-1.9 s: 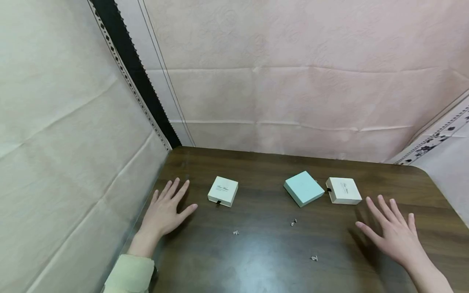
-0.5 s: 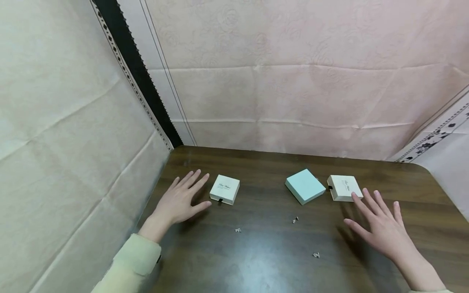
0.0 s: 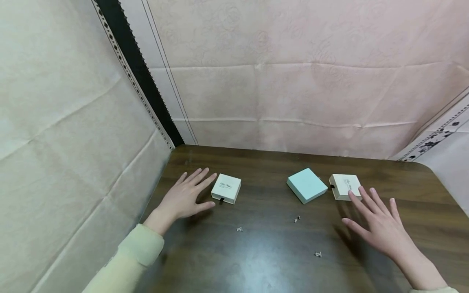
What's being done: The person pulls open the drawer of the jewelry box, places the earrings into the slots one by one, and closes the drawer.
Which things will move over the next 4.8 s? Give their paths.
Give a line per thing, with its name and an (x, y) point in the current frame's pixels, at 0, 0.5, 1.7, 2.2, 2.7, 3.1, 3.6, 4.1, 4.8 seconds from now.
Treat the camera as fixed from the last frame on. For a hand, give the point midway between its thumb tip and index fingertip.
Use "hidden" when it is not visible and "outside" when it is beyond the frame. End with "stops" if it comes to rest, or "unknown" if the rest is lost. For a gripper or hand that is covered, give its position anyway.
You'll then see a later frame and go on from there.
white drawer jewelry box: (226, 189) (226, 189) (226, 189) (227, 189) (227, 189) (228, 190) (234, 194) (239, 196) (241, 198)
right hand: (344, 205) (338, 206) (333, 211) (326, 214) (321, 218) (323, 221) (321, 223) (317, 222) (314, 222)

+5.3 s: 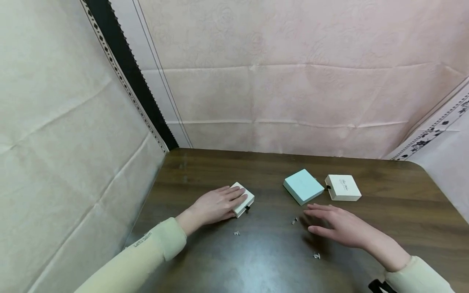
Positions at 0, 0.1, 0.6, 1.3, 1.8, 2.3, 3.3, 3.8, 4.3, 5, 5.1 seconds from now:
white drawer jewelry box: (240, 199) (241, 199) (243, 197) (239, 192) (238, 189) stops
left hand: (239, 205) (240, 205) (245, 201) (245, 194) (243, 191) stops
right hand: (303, 221) (302, 220) (294, 215) (280, 202) (261, 189) (252, 185) (248, 188) (248, 189) (250, 189) (253, 189) (254, 189)

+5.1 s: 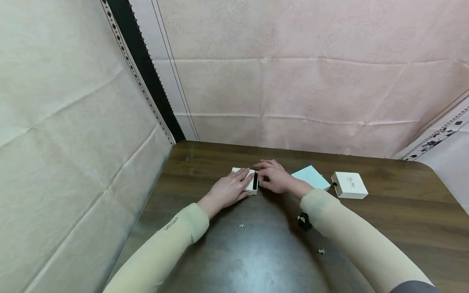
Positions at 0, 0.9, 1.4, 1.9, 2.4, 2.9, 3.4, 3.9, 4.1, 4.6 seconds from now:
right hand: (260, 184) (274, 184) (277, 184) (277, 185) (276, 185) (273, 181) (263, 192) (256, 212) (254, 216) (247, 223)

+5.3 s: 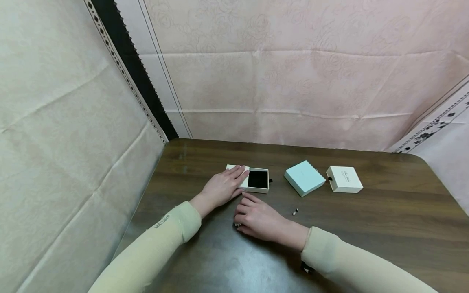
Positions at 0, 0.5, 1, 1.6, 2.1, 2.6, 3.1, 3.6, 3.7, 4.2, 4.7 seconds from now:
small silver earring: (237, 225) hidden hidden hidden hidden hidden (260, 172) (260, 174) stops
right hand: (236, 225) (235, 225) (235, 227) (255, 205) (262, 185) (262, 173) (258, 170) (258, 173) stops

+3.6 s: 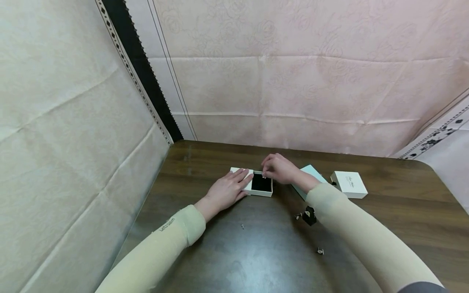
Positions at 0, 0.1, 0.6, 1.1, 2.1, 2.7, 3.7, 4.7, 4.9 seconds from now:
right hand: (262, 175) (262, 176) (261, 177) (262, 178) (262, 177) (261, 178) (263, 178) (265, 187) (263, 195)

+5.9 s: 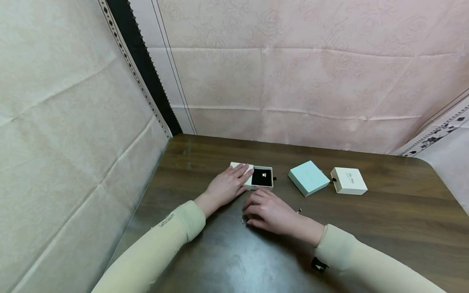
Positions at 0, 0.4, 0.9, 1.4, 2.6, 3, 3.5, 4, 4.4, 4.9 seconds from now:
small silver earring: (243, 221) (243, 221) hidden hidden hidden hidden (263, 176) (264, 177) (265, 180) (264, 181)
right hand: (245, 219) (241, 222) (239, 222) (241, 222) (264, 190) (264, 183) (262, 176) (263, 177) (263, 179) (263, 181)

